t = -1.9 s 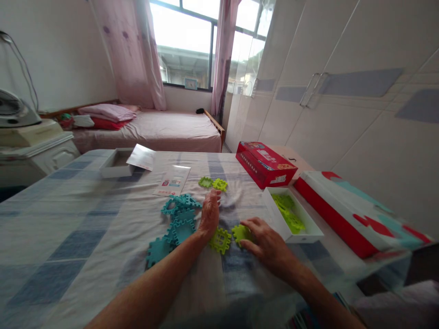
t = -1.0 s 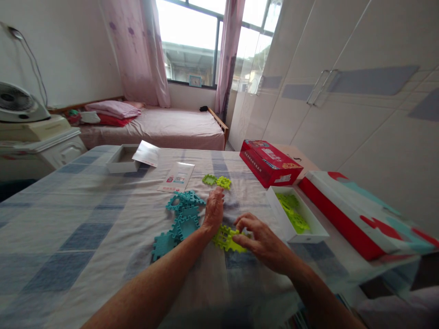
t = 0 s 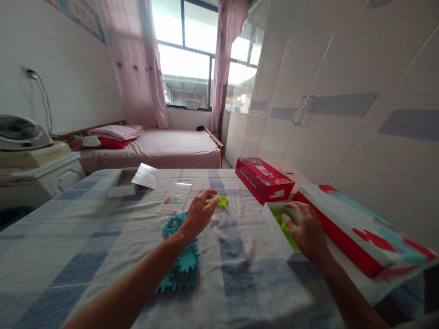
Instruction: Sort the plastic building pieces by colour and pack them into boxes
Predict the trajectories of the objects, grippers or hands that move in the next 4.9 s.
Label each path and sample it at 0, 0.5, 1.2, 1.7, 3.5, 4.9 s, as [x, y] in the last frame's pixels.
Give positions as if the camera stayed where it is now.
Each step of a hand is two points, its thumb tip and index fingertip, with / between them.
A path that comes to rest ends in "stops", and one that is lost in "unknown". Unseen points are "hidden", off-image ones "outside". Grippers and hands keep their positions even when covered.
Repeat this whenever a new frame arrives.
pair of lime green building pieces: [219, 201] [207, 197] [207, 201] [274, 192] hidden hidden
long white cardboard box: [286, 232] [286, 232] [286, 232] [286, 232] [304, 223] [299, 221]
flat white lid with blue and red picture: [174, 198] [174, 198] [174, 198] [174, 198] [174, 198] [180, 173]
left hand: [219, 200]/[222, 197] [204, 253]/[210, 233] [194, 235]/[202, 227] [193, 233]/[201, 227] [168, 199]/[158, 193] [176, 182]/[173, 183]
right hand: [282, 215]/[282, 207] [207, 202]/[212, 193] [212, 204]/[210, 203] [275, 197]/[276, 196] [311, 232]/[312, 217] [284, 244]/[279, 229]

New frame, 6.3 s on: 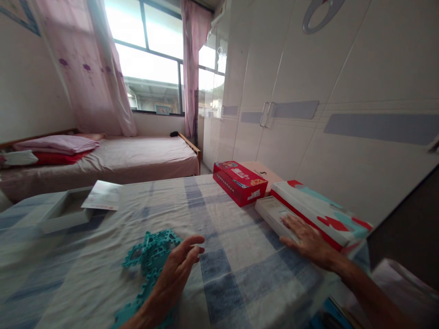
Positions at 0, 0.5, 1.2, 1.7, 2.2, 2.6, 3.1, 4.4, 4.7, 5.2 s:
small white cardboard box: [70, 210] [70, 210] [67, 205] [96, 195] [206, 225] [218, 230] stops
flat white lid with red corner label: [103, 196] [103, 196] [97, 197] [120, 190] [227, 224] [200, 196] [148, 207] [158, 208] stops
bunch of teal building pieces: [154, 257] [154, 257] [154, 257] [154, 257] [154, 257] [154, 257] [154, 257] [220, 217] [220, 223] [218, 229]
pair of teal building pieces: [130, 312] [130, 312] [130, 312] [130, 312] [130, 312] [130, 312] [130, 312] [130, 312] [130, 312] outside
left hand: [201, 246]/[206, 242] [202, 247]/[209, 245] [93, 210]/[91, 196] [115, 203]/[120, 195] [228, 241]/[229, 241] [195, 219]/[198, 204] [143, 222]/[144, 213] [141, 220]/[155, 217] stops
right hand: [285, 235]/[281, 218] [286, 226]/[281, 216] [229, 229]/[225, 218] [230, 234]/[223, 224] [240, 225]/[239, 212] [247, 232]/[245, 216] [237, 242]/[228, 235] [224, 209]/[219, 204] [220, 209]/[220, 203] outside/[118, 316]

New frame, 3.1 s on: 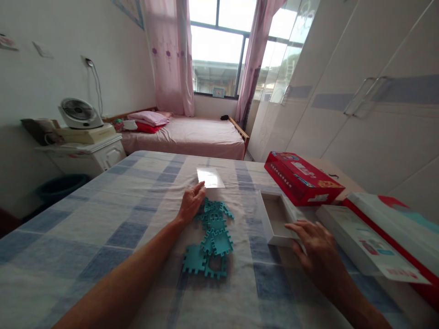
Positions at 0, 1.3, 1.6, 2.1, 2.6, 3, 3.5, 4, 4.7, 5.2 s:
bunch of teal building pieces: [215, 228] [279, 208] [278, 214] [279, 220] stops
pair of teal building pieces: [205, 262] [205, 262] [205, 262] [196, 259] [231, 224] [276, 210] hidden hidden hidden hidden
pair of teal building pieces: hidden [212, 219] [212, 219] [212, 219] [212, 219] [212, 219] [212, 219] [209, 225] [213, 224] [224, 208]
left hand: [206, 188]/[205, 181] [205, 186]/[214, 187] stops
right hand: [293, 240]/[283, 229] [284, 201]/[278, 195] [280, 200]/[278, 194] [189, 281]/[189, 249] [228, 232]/[228, 209] [286, 211]/[293, 205] [271, 228]/[267, 222] [202, 242]/[210, 210] [203, 242]/[208, 213] [230, 212]/[223, 201]

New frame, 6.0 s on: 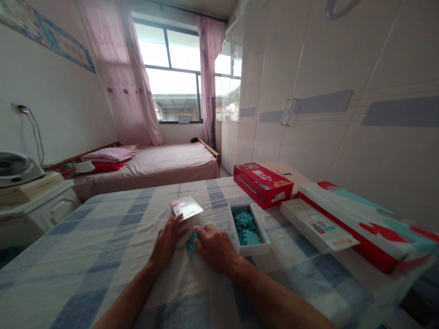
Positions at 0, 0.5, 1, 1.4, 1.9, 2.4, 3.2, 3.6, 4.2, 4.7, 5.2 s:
small white cardboard box: [248, 229] [248, 229] [248, 229] [248, 229] [248, 229] [254, 240] [289, 246] [289, 245] [286, 243] [292, 243] [292, 242]
flat white lid with red corner label: [187, 207] [187, 207] [188, 196] [240, 209] [250, 223] [251, 226] [292, 238] [294, 238] [287, 233] [294, 232] [295, 232]
pair of teal building pieces: [193, 242] [213, 216] [244, 215] hidden hidden hidden hidden hidden hidden hidden hidden
left hand: [173, 217]/[184, 216] [174, 216]/[183, 216] [172, 211]/[183, 209] [224, 226]/[235, 220] [240, 239]/[243, 236] [245, 236]/[239, 226] [287, 245]/[267, 237] [287, 251]/[270, 241] [287, 248]/[268, 237] [290, 242]/[270, 233] [298, 247]/[277, 237]
right hand: [197, 241]/[194, 228] [217, 224]/[214, 203] [259, 214]/[256, 206] [266, 216]/[257, 210] [268, 235]/[262, 224] [267, 237]/[265, 223] [332, 251]/[338, 236] [320, 264]/[322, 247] [310, 250]/[306, 238] [335, 250]/[337, 235] [336, 243]/[333, 237]

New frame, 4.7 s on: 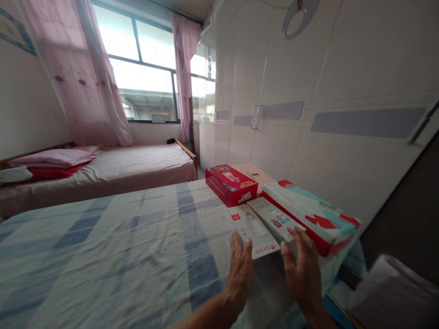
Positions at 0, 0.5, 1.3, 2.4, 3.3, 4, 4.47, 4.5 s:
left hand: [248, 241]/[234, 234] [256, 245]/[240, 237] [229, 242]/[227, 232] [179, 251]/[181, 251] [179, 251]/[180, 254] stops
right hand: [284, 244]/[287, 230] [286, 236]/[286, 231] [248, 230]/[240, 224] [168, 236]/[160, 246] stops

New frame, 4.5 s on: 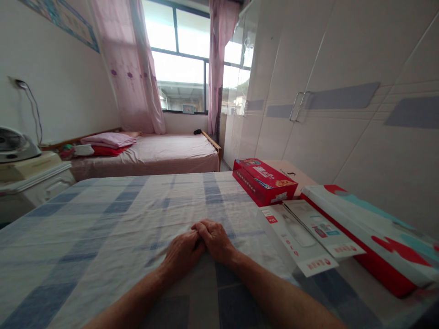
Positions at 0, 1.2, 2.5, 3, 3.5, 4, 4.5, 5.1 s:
small white cardboard box: [293, 247] [293, 247] [293, 247] [290, 247] [268, 249] [228, 245] [188, 240] [130, 239]
flat white lid with red corner label: [299, 240] [299, 240] [299, 240] [297, 238] [274, 241] [231, 227] [193, 213] [148, 214]
left hand: [205, 240]/[206, 245] [204, 242]/[203, 246] [203, 238]/[205, 242] [263, 214]/[259, 208] [247, 224]/[243, 214] [157, 231]/[163, 227] [155, 230]/[158, 221] [96, 229]/[128, 220]
right hand: [198, 224]/[190, 233] [198, 224]/[188, 231] [300, 249]/[295, 239] [335, 278]/[324, 264] [294, 273]/[292, 259] unknown

